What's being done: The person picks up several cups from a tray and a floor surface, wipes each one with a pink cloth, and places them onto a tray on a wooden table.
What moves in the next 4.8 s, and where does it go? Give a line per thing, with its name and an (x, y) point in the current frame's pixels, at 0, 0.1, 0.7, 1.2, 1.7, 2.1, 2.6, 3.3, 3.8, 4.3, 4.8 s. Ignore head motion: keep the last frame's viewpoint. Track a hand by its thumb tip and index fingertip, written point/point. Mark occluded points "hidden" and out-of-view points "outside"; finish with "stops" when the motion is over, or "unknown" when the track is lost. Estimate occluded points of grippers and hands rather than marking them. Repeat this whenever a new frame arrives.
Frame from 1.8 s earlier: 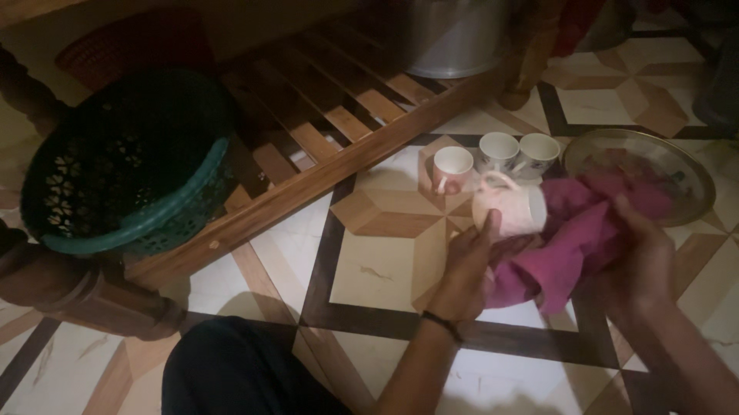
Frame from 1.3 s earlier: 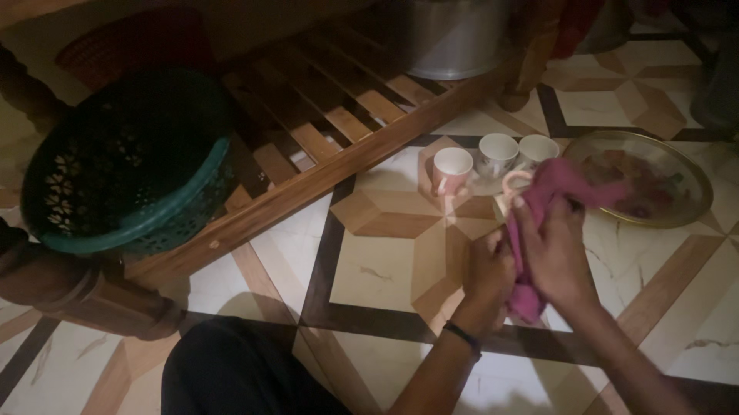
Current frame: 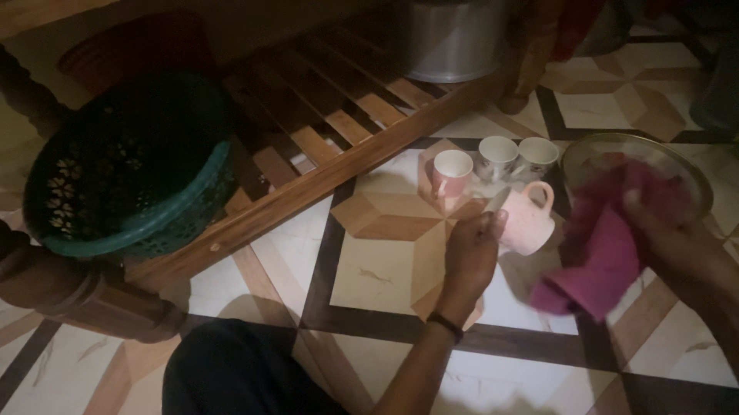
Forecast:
pink patterned cup: (522, 221) (522, 225) (518, 238) (515, 239) (525, 251) (530, 240) (509, 237) (504, 242) (519, 254) (526, 252) (534, 259)
pink cloth: (606, 242) (591, 229) (551, 244) (546, 248) (552, 279) (565, 309) (552, 307) (537, 285) (543, 296) (542, 310) (553, 319)
left hand: (504, 212)/(497, 238) (510, 218)/(498, 246) (515, 224)/(498, 249) (515, 224)/(497, 243) (527, 235)/(514, 238) (536, 245)/(528, 241) (543, 261)/(499, 211) (532, 265)/(502, 210) (514, 277)/(523, 229) (511, 260)/(539, 217) (518, 265)/(544, 226)
right hand: (624, 193)/(607, 199) (616, 190)/(595, 200) (546, 226)/(554, 207) (548, 222)/(545, 213) (564, 242)/(575, 236) (599, 242)/(573, 256) (580, 240)/(564, 250) (558, 278)/(520, 243) (545, 282)/(539, 269) (549, 277)/(524, 268) (552, 278)/(533, 272)

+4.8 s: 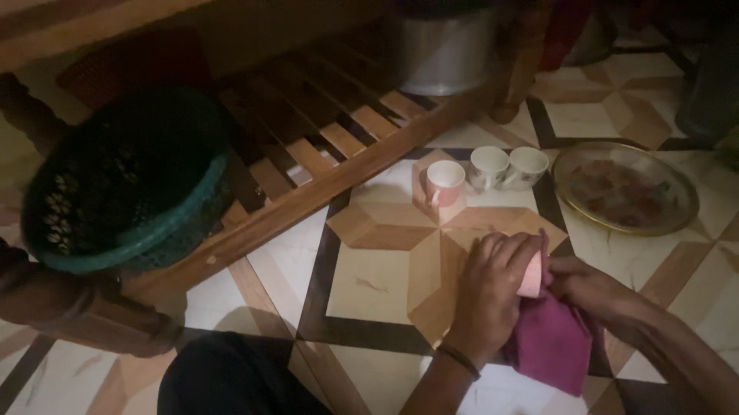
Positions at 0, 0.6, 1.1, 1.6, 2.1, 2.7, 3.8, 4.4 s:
pink patterned cup: (528, 270) (502, 250) (500, 245) (491, 248) (493, 245) (477, 237) (478, 242) (473, 244)
pink cloth: (551, 329) (572, 282) (534, 271) (521, 267) (522, 271) (500, 272) stops
left hand: (513, 276)/(536, 237) (487, 230)/(491, 235) (487, 232)/(514, 232) (479, 231)/(500, 233) (487, 238)/(499, 231) (471, 227)/(494, 233) (475, 235)/(495, 234) (468, 238)/(490, 235)
right hand: (549, 288)/(530, 282) (643, 247)/(605, 219) (548, 249)/(541, 243) (535, 255)/(528, 241) (536, 224)/(518, 228) (510, 249)/(508, 242) (517, 245)/(515, 236) (513, 243)/(510, 243)

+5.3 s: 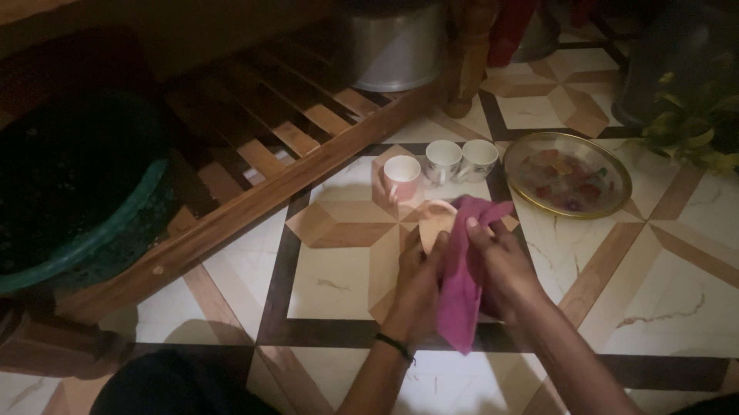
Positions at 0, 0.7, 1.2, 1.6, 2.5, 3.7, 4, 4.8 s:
pink patterned cup: (438, 227) (440, 215) (458, 221) (451, 216) (433, 225) (427, 226) (435, 230) (442, 232)
pink cloth: (464, 271) (467, 237) (473, 263) (462, 295) (459, 255) (451, 248) (457, 263) (466, 274)
left hand: (439, 237)/(446, 225) (420, 227)/(452, 225) (439, 234)/(459, 234) (450, 237)/(442, 209) (424, 217)/(425, 204) (418, 223)/(444, 213) (418, 232)/(438, 226) (447, 235)/(445, 226)
right hand: (471, 219)/(467, 211) (463, 229)/(470, 213) (508, 203)/(485, 225) (489, 232)/(462, 240) (481, 233)/(471, 242) (457, 219)/(459, 205) (464, 223)/(459, 220) (480, 225)/(477, 227)

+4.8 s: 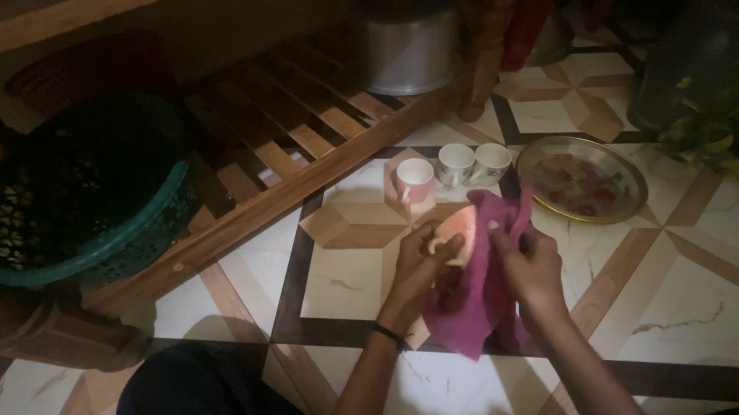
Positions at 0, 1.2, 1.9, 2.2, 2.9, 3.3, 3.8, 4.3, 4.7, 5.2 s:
pink patterned cup: (456, 234) (470, 243) (473, 243) (447, 232) (458, 223) (454, 226) (456, 225) (456, 229) (480, 236) (474, 232)
pink cloth: (479, 277) (491, 287) (483, 297) (484, 279) (483, 288) (484, 305) (482, 261) (475, 268) (498, 285) (495, 291)
left hand: (461, 237)/(458, 228) (459, 242)/(462, 240) (461, 241)/(467, 237) (432, 227)/(439, 219) (461, 236)/(452, 216) (449, 229)/(450, 222) (445, 235)/(450, 227) (462, 252)/(472, 228) (484, 258)/(479, 236) (474, 247)/(471, 218)
right hand: (495, 228)/(491, 231) (505, 233)/(507, 246) (510, 217)/(485, 212) (538, 223)/(509, 229) (485, 249)/(499, 250) (488, 241)/(507, 262) (507, 221)/(487, 240) (480, 217)/(492, 193) (513, 201)/(498, 213) (507, 222)/(519, 237)

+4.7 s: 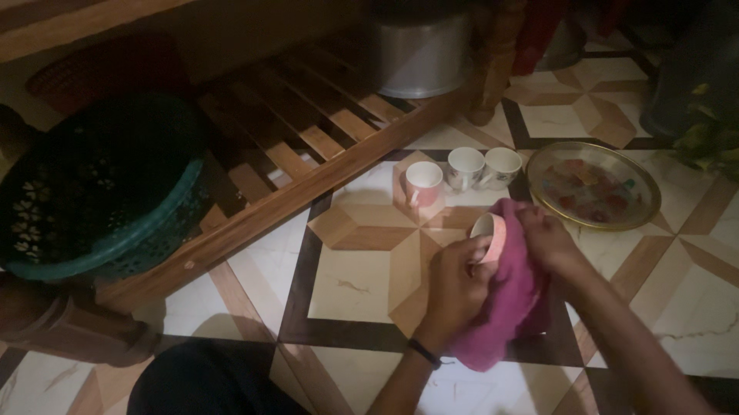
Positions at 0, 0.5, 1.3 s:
pink patterned cup: (488, 239) (483, 235) (456, 229)
pink cloth: (506, 288) (503, 294) (474, 270)
left hand: (492, 261)/(488, 239) (483, 250)/(480, 220) (463, 256)/(444, 190)
right hand: (522, 204)/(506, 215) (515, 225)/(527, 240) (482, 264)/(468, 221)

